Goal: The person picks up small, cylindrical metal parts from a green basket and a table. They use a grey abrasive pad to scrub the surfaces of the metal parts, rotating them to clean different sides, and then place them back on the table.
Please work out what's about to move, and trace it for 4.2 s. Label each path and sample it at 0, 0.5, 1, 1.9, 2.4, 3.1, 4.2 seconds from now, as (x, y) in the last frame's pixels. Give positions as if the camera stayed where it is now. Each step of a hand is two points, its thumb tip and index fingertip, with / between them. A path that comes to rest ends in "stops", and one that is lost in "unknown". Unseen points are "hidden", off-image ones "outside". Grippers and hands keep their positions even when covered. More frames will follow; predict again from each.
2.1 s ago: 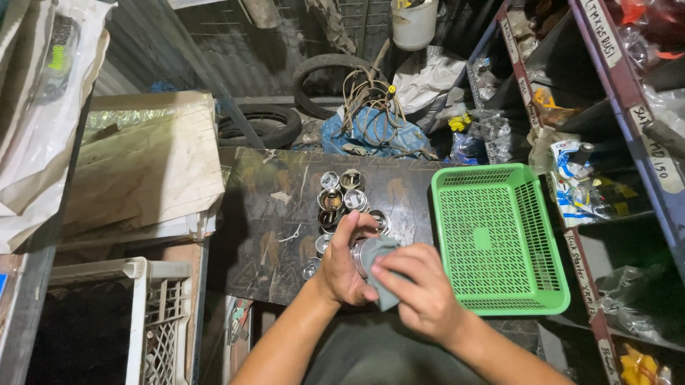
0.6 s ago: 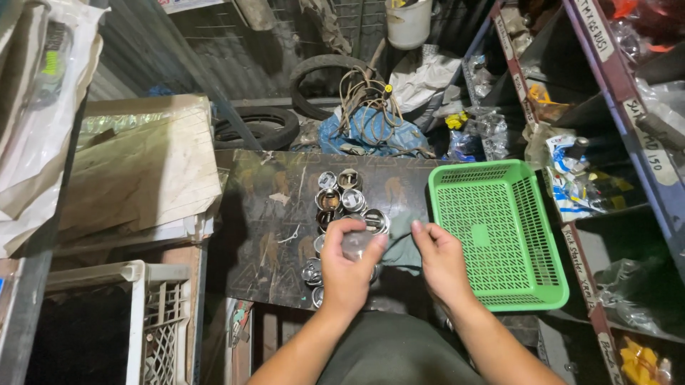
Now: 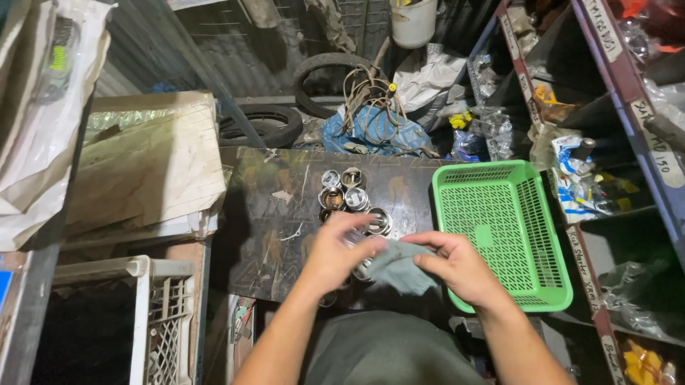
grey abrasive pad: (402, 265) (399, 246) (435, 219) (442, 210) (391, 241) (420, 215) (375, 237)
small silver piston: (356, 242) (361, 236) (366, 231) (370, 235) (375, 241) (383, 245) hidden
left hand: (387, 246)/(375, 220) (382, 233)/(378, 248) (346, 210)/(366, 218) (382, 236)/(364, 209) (367, 222)/(376, 224) (414, 266)/(381, 218) (397, 251)/(369, 204)
right hand: (417, 262)/(404, 237) (416, 245)/(415, 214) (454, 213)/(450, 203) (452, 225)/(448, 199) (412, 263)/(387, 233) (443, 238)/(421, 205) (387, 269)/(370, 246)

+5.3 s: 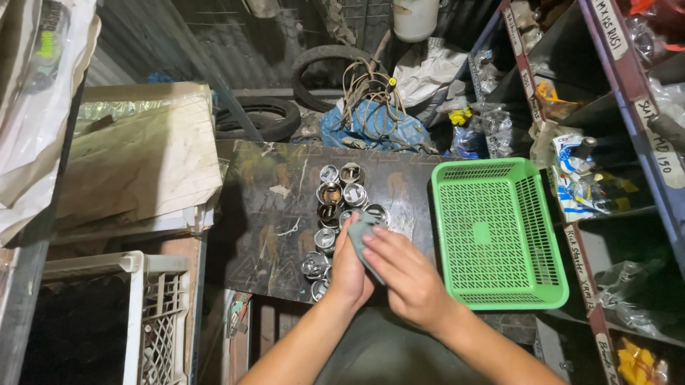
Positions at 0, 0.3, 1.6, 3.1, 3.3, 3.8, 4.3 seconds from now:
grey abrasive pad: (363, 237) (391, 237) (398, 220) (400, 226) (387, 232) (401, 222) (396, 221)
left hand: (353, 221)/(367, 218) (352, 221)/(366, 218) (366, 219)/(366, 208) (365, 233)/(378, 217) (361, 225)/(379, 215) (371, 231)/(371, 222) (365, 223)/(368, 212)
right hand: (388, 271)/(367, 246) (414, 260)/(390, 225) (428, 243)/(402, 216) (420, 253)/(403, 223) (413, 270)/(393, 237) (425, 256)/(409, 225) (426, 250)/(399, 223)

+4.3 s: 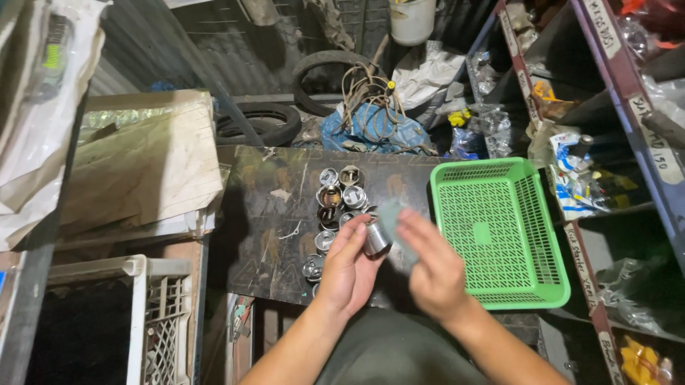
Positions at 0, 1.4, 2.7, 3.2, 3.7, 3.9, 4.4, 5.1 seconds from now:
grey abrasive pad: (393, 225) (412, 230) (396, 257) (407, 249) (396, 269) (386, 259) (400, 252) (402, 254)
small silver piston: (375, 236) (379, 240) (375, 254) (382, 245) (376, 258) (366, 254) (387, 244) (383, 244)
left hand: (362, 227)/(366, 217) (377, 240)/(381, 228) (369, 251)/(377, 237) (382, 240)/(388, 227) (372, 261)/(371, 246) (363, 255)/(368, 241) (382, 238)/(391, 223) (382, 248)/(377, 233)
right hand: (424, 253)/(395, 226) (437, 259)/(418, 228) (412, 278)/(386, 246) (426, 269)/(397, 237) (417, 289)/(385, 259) (401, 278)/(377, 250) (390, 264)/(393, 232) (394, 257)/(392, 231)

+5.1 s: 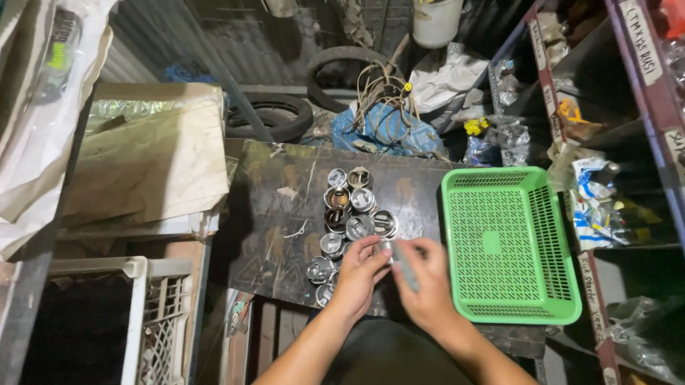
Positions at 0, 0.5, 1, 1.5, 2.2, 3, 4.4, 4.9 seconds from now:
grey abrasive pad: (405, 265) (364, 262) (433, 267) (419, 275) (413, 261) (431, 253) (457, 258) (430, 263)
small silver piston: (385, 251) (352, 244) (402, 257) (385, 269) (385, 251) (403, 251) (430, 244) (411, 249)
left hand: (384, 256)/(380, 239) (355, 248)/(354, 230) (398, 258)/(390, 242) (383, 273)/(370, 256) (379, 256)/(376, 239) (400, 254)/(393, 239) (421, 243)/(426, 229) (405, 234)/(418, 229)
right hand: (396, 268)/(397, 241) (364, 272)/(358, 237) (433, 272)/(415, 251) (417, 283)/(397, 266) (413, 270)/(396, 246) (431, 265)/(416, 240) (463, 272)/(451, 239) (434, 275)/(425, 240)

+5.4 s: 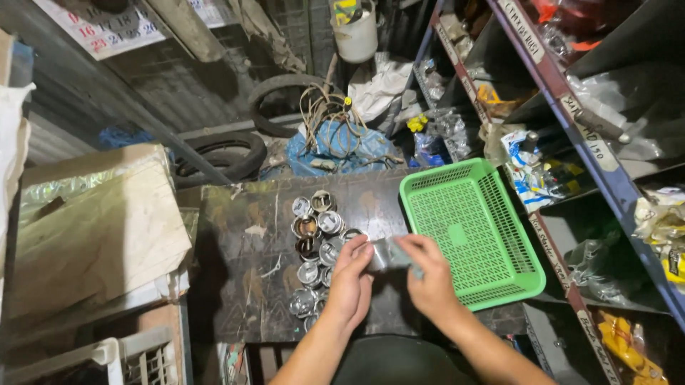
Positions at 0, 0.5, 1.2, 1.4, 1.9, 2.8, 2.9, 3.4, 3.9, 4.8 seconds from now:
grey abrasive pad: (401, 255) (446, 271) (468, 287) (466, 262) (431, 264) (433, 268) (462, 261) (471, 289) (424, 275) (446, 279)
small silver piston: (380, 255) (420, 271) (449, 276) (441, 273) (390, 262) (417, 255) (428, 258) (447, 271) (444, 263) (440, 249)
left hand: (366, 252)/(369, 238) (414, 267)/(415, 251) (440, 278)/(430, 256) (421, 273)/(419, 255) (368, 243)/(387, 247) (404, 250)/(408, 237) (410, 253)/(417, 240) (453, 274)/(441, 250) (422, 277)/(391, 220) (440, 259)/(438, 234)
right hand: (414, 268)/(394, 237) (459, 283)/(441, 255) (483, 299)/(461, 273) (474, 273)/(459, 246) (434, 273)/(421, 257) (441, 282)/(428, 250) (470, 280)/(456, 247) (470, 288)/(462, 260) (446, 303)/(415, 269) (448, 292)/(437, 258)

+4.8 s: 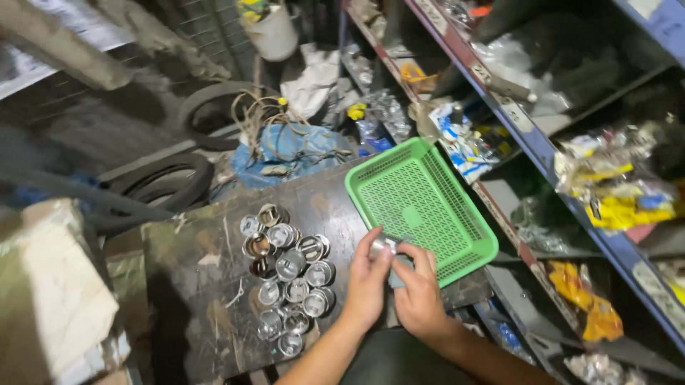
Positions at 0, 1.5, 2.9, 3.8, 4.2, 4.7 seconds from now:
grey abrasive pad: (398, 274) (383, 228) (378, 272) (363, 261) (364, 265) (407, 270)
small silver piston: (384, 247) (379, 197) (371, 194) stops
large silver piston: (289, 264) (289, 264) (325, 259) (340, 270) (348, 278) (392, 282)
left hand: (389, 256)/(383, 229) (387, 230)/(383, 221) (347, 269)/(314, 241) (315, 253)/(342, 244) (330, 261)/(350, 251) (371, 273)/(386, 254)
right hand: (403, 287)/(385, 256) (387, 197)/(387, 195) (352, 240)/(346, 251) (371, 273)/(358, 259) (369, 285)/(358, 265) (413, 280)/(397, 262)

